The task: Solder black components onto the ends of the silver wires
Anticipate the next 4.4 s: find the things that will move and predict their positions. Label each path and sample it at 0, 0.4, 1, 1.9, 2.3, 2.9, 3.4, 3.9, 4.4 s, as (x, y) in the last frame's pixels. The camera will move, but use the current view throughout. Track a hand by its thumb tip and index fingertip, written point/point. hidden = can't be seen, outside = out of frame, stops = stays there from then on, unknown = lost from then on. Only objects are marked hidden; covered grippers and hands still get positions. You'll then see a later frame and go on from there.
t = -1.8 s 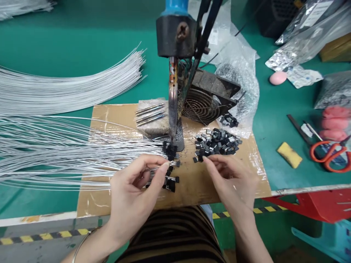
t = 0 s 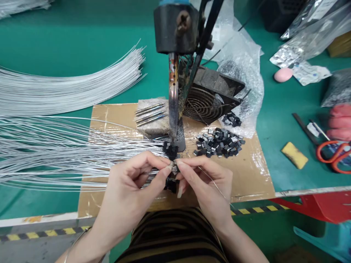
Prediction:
pair of silver-white wires: (99, 167) (99, 166) (98, 160) (100, 149) (100, 148) (99, 149) (99, 149) stops
small black component: (175, 168) (175, 168) (176, 157) (174, 145) stops
thin solder wire: (214, 183) (214, 183) (202, 171) stops
left hand: (170, 170)/(170, 176) (170, 169)/(171, 174) (169, 158)/(169, 163) (168, 146)/(166, 150) (168, 144)/(167, 146) stops
right hand: (177, 164)/(177, 164) (177, 165)/(177, 165) (202, 163)/(195, 154) (187, 156)/(192, 163) (188, 153)/(194, 162) (188, 153)/(194, 162) stops

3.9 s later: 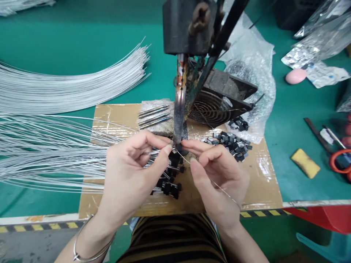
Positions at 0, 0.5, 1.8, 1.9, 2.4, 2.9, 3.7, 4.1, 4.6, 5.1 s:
right hand: (192, 161)/(198, 171) (192, 160)/(196, 170) (189, 161)/(194, 169) (189, 162)/(194, 169) (187, 163)/(192, 170) (185, 164)/(190, 170) (186, 164)/(190, 170) (183, 163)/(188, 168) stops

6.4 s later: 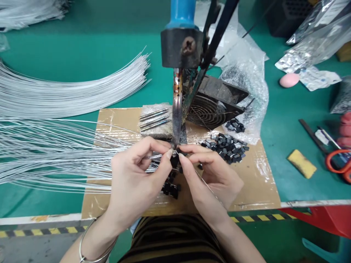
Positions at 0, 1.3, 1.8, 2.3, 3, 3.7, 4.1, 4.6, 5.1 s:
pair of silver-white wires: hidden hidden (50, 109) (11, 148) (54, 192) (93, 182) (96, 177) stops
thin solder wire: (205, 183) hidden hidden hidden (206, 209) (200, 202) (207, 176) (210, 202) (211, 198)
left hand: (171, 153)/(173, 157) (122, 128)/(123, 125) (110, 93)/(108, 96) (91, 133)/(87, 139) (135, 187)/(127, 198) (171, 182)/(171, 192) (169, 177)/(166, 185) (168, 175)/(168, 181) (171, 176)/(170, 181)

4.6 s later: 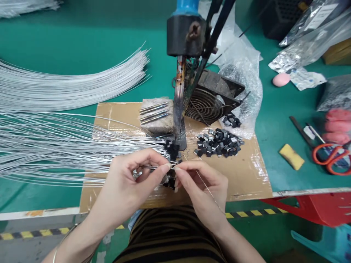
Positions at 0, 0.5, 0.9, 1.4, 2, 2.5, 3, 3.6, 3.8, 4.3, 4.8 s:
thin solder wire: (208, 189) (209, 185) (207, 182) (209, 183) stops
right hand: (176, 171)/(175, 173) (182, 167)/(174, 164) (179, 169)/(173, 165) (178, 168)/(174, 169) (180, 167)/(175, 172) (180, 168)/(175, 169) (181, 165)/(177, 168) (183, 165)/(176, 163) (179, 167)/(175, 165) (179, 166)/(175, 165) (179, 166)/(177, 169)

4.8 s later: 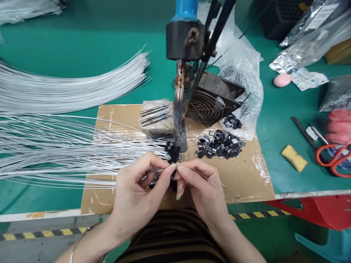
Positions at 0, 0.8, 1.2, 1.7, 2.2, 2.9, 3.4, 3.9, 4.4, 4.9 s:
pair of silver-white wires: (101, 167) (102, 168) (104, 166) (103, 165) (102, 164) (106, 162) (107, 159) (107, 154) (107, 149) (107, 145)
small black component: hidden hidden (200, 154) (201, 155) (208, 152) (180, 163) (178, 162) (179, 156) (177, 146) (177, 141)
thin solder wire: (211, 183) (210, 184) (210, 187) (224, 186) (238, 178) (217, 182) (215, 182) (205, 172) (212, 177) (213, 175)
left hand: (169, 169)/(167, 174) (170, 169)/(167, 173) (170, 167)/(168, 169) (168, 165)/(169, 168) (167, 165)/(168, 168) (173, 167)/(175, 171) (175, 164)/(176, 171) (173, 157)/(174, 162) (173, 150)/(172, 154) (171, 144)/(171, 147)
right hand: (180, 168)/(177, 171) (181, 166)/(177, 168) (184, 168)/(179, 166) (200, 153)/(198, 152) (206, 154)/(210, 155) (184, 161)/(182, 159) (181, 163)/(179, 159) (203, 160)/(196, 142) (193, 157)/(197, 166) (188, 151)/(195, 161)

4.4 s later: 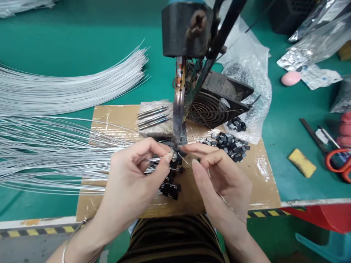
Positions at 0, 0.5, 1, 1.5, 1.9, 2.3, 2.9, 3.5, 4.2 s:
pair of silver-white wires: (99, 158) (99, 154) (99, 153) (95, 154) (95, 154) (95, 154) (93, 155) stops
small black component: (177, 155) (177, 149) stops
left hand: (173, 157)/(171, 162) (171, 150)/(171, 155) (171, 149)/(171, 153) (171, 148)/(171, 152) (167, 150)/(170, 154) (170, 150)/(172, 154) (171, 150)/(173, 155) stops
right hand: (194, 165)/(198, 176) (189, 159)/(196, 171) (190, 158)/(198, 170) (190, 158)/(198, 170) (190, 160)/(195, 172) (188, 163)/(192, 172) (186, 163)/(191, 172) stops

